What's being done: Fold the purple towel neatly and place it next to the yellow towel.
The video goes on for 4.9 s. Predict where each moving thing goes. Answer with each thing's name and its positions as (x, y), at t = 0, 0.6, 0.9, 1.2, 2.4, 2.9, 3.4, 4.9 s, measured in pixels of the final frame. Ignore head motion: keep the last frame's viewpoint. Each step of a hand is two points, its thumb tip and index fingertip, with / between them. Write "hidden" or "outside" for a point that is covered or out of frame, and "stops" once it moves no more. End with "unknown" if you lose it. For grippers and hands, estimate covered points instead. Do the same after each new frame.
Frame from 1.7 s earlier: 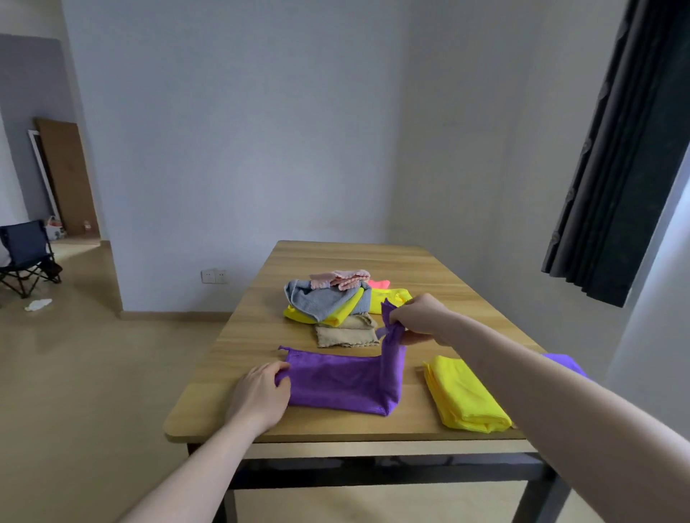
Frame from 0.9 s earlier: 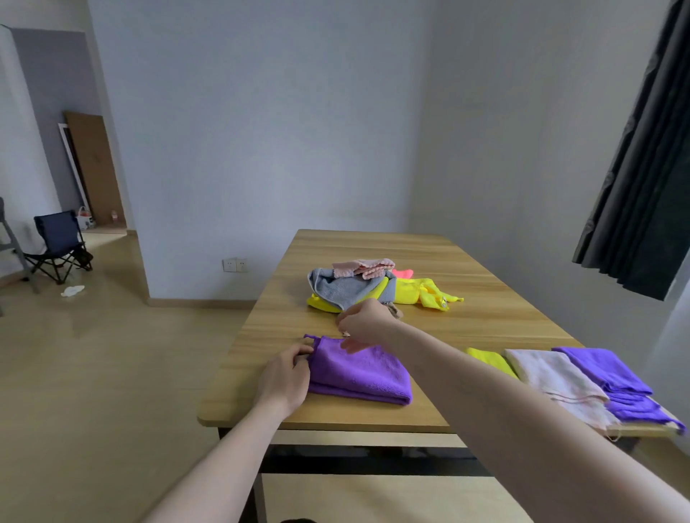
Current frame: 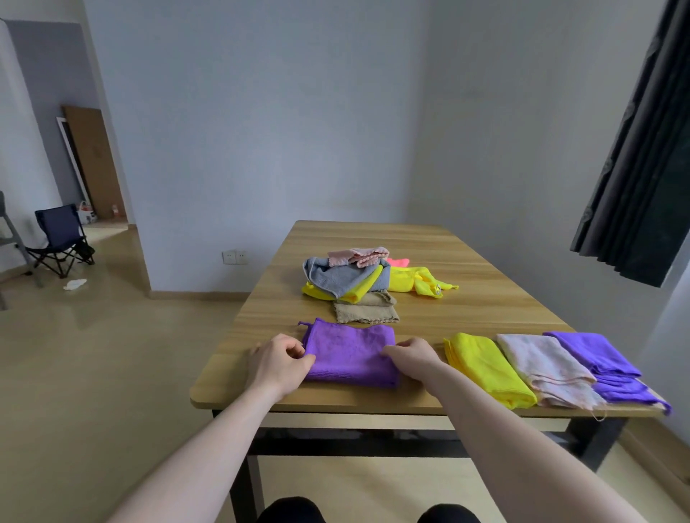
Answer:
purple towel: (349, 354) (346, 356) (350, 355) (354, 357) (318, 359) (319, 358) (330, 362) (431, 384)
left hand: (312, 355)/(301, 364) (302, 358)/(298, 356) (311, 359)/(321, 343) (323, 361)/(324, 344) (306, 344)/(306, 343) (298, 348)/(303, 347) (287, 353)/(302, 346) (292, 362)/(308, 353)
right hand: (382, 348)/(395, 351) (377, 349)/(389, 348) (385, 345)/(389, 344) (389, 341)/(392, 339) (329, 344)/(316, 328) (322, 366)/(310, 332) (324, 347)/(317, 335) (410, 368)/(406, 344)

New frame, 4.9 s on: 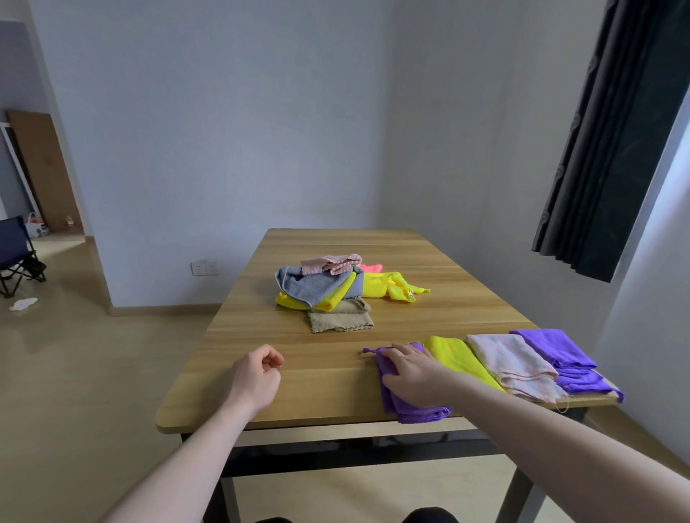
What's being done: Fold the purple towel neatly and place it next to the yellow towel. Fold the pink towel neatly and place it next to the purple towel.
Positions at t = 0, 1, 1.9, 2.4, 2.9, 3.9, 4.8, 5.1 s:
pale pink towel: (332, 264) (332, 264) (332, 264) (333, 262) (342, 235) (330, 290) (350, 303) (384, 305)
left hand: (267, 375)/(284, 365) (297, 332)/(304, 331) (342, 275)/(335, 266) (337, 275)/(333, 277) (340, 229)/(344, 215) (332, 131)/(354, 118) (329, 171)/(347, 176) (345, 178)/(322, 185)
right hand: (387, 373)/(382, 350) (418, 347)/(420, 338) (418, 346)/(418, 337) (420, 347)/(420, 339) (420, 348)/(420, 339) (389, 233)/(394, 229) (409, 186)/(413, 210) (416, 173)/(418, 196)

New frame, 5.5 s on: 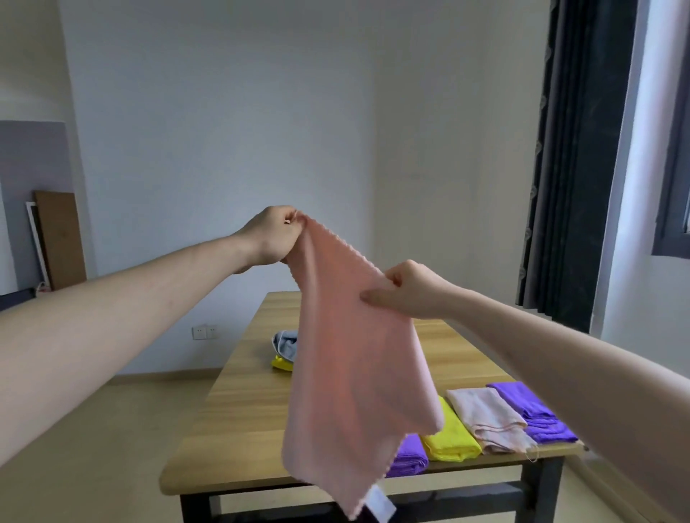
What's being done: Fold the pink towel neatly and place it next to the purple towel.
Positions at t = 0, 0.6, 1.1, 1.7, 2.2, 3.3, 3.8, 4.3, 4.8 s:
pale pink towel: (354, 367) (332, 369) (312, 293) (302, 402) (303, 431) (307, 421) stops
left hand: (301, 215)/(295, 238) (248, 222)/(244, 238) (232, 206)/(238, 218) (207, 376)/(206, 387) (206, 404)/(196, 420) (237, 386)/(233, 389) (231, 398)/(230, 390) (232, 400)/(229, 391) (224, 408)/(225, 395)
right hand: (363, 292)/(388, 304) (391, 320)/(404, 320) (409, 257)/(389, 255) (382, 386)/(377, 390) (391, 393)/(392, 397) (381, 377)/(380, 372) (381, 385)/(377, 379) (380, 389)/(379, 382) (378, 373)/(371, 367)

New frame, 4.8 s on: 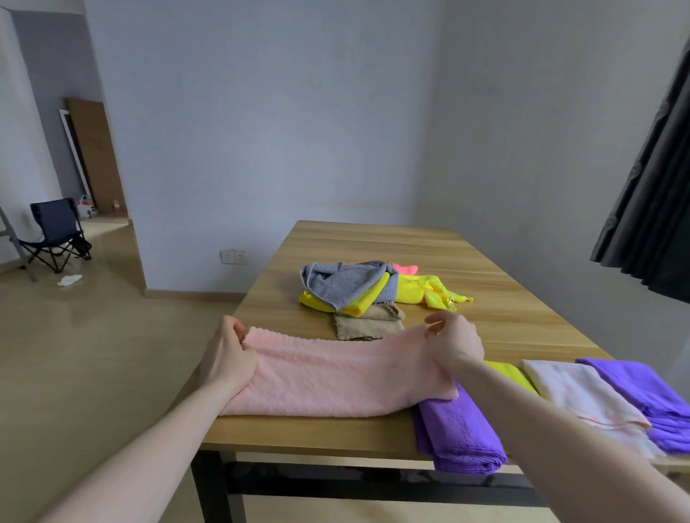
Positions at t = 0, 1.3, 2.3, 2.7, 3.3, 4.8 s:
pale pink towel: (339, 376) (340, 375) (299, 375) (290, 378) (294, 378) (333, 378)
left hand: (240, 348)/(242, 333) (238, 347)/(255, 351) (242, 344)/(258, 341) (236, 339)/(255, 341) (259, 339)/(250, 335) (284, 346)/(265, 332)
right hand: (434, 329)/(424, 321) (412, 329)/(417, 333) (289, 310)/(293, 308) (263, 322)/(272, 323) (344, 344)/(346, 341) (369, 349)/(374, 350)

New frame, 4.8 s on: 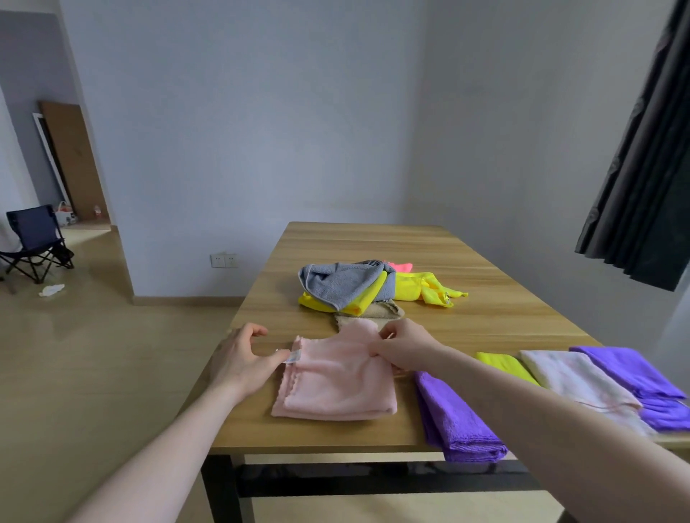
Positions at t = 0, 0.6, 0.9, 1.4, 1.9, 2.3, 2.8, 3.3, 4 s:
pale pink towel: (340, 376) (342, 379) (354, 380) (356, 382) (364, 379) (365, 379) (367, 377) (360, 390) (341, 388)
left hand: (289, 348)/(268, 334) (297, 351)/(288, 340) (370, 367)/(362, 350) (385, 386)/(367, 349) (351, 381)/(337, 339) (351, 384)/(334, 334) (350, 379)/(320, 329) (339, 368)/(309, 322) (318, 345)/(318, 340)
right hand: (373, 346)/(378, 348) (386, 339)/(391, 351) (387, 337)/(393, 360) (388, 350)/(392, 361) (390, 344)/(402, 343) (381, 343)/(392, 346) (386, 344)/(388, 334) (407, 381)/(375, 377) (368, 419)/(351, 378)

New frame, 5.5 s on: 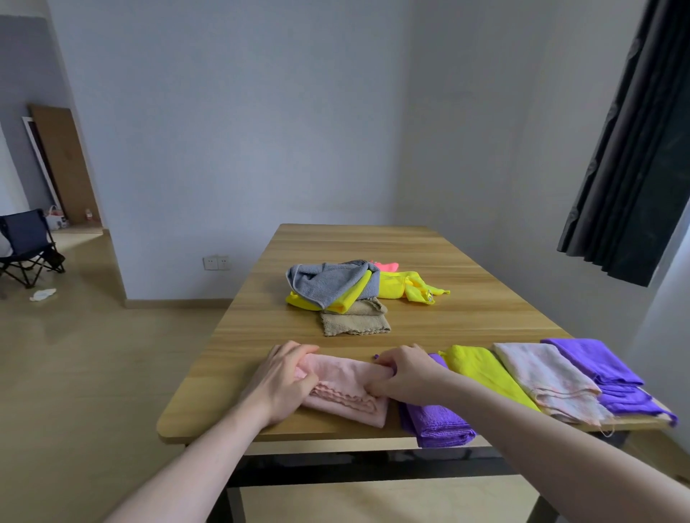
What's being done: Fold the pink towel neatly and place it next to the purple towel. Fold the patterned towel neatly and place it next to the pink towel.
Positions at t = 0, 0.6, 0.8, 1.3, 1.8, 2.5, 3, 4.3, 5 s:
pale pink towel: (342, 388) (336, 400) (340, 401) (342, 399) (353, 397) (374, 394) (376, 392) (374, 385) (374, 385)
beige patterned towel: (355, 319) (355, 319) (355, 319) (355, 319) (355, 319) (355, 319) (355, 319) (371, 303) (378, 261)
left hand: (314, 372)/(319, 346) (321, 365)/(302, 337) (321, 363)/(305, 338) (327, 351)/(313, 338) (386, 396)/(372, 360) (415, 402)/(402, 358) (412, 401)/(404, 360) (356, 297)/(361, 288) (389, 182)/(384, 176)
right hand: (368, 385)/(374, 383) (356, 394)/(372, 378) (403, 375)/(405, 349) (410, 380)/(414, 356) (413, 380)/(417, 357) (414, 374)/(423, 350) (415, 371)/(427, 348) (423, 360)/(426, 346) (428, 334)/(431, 317)

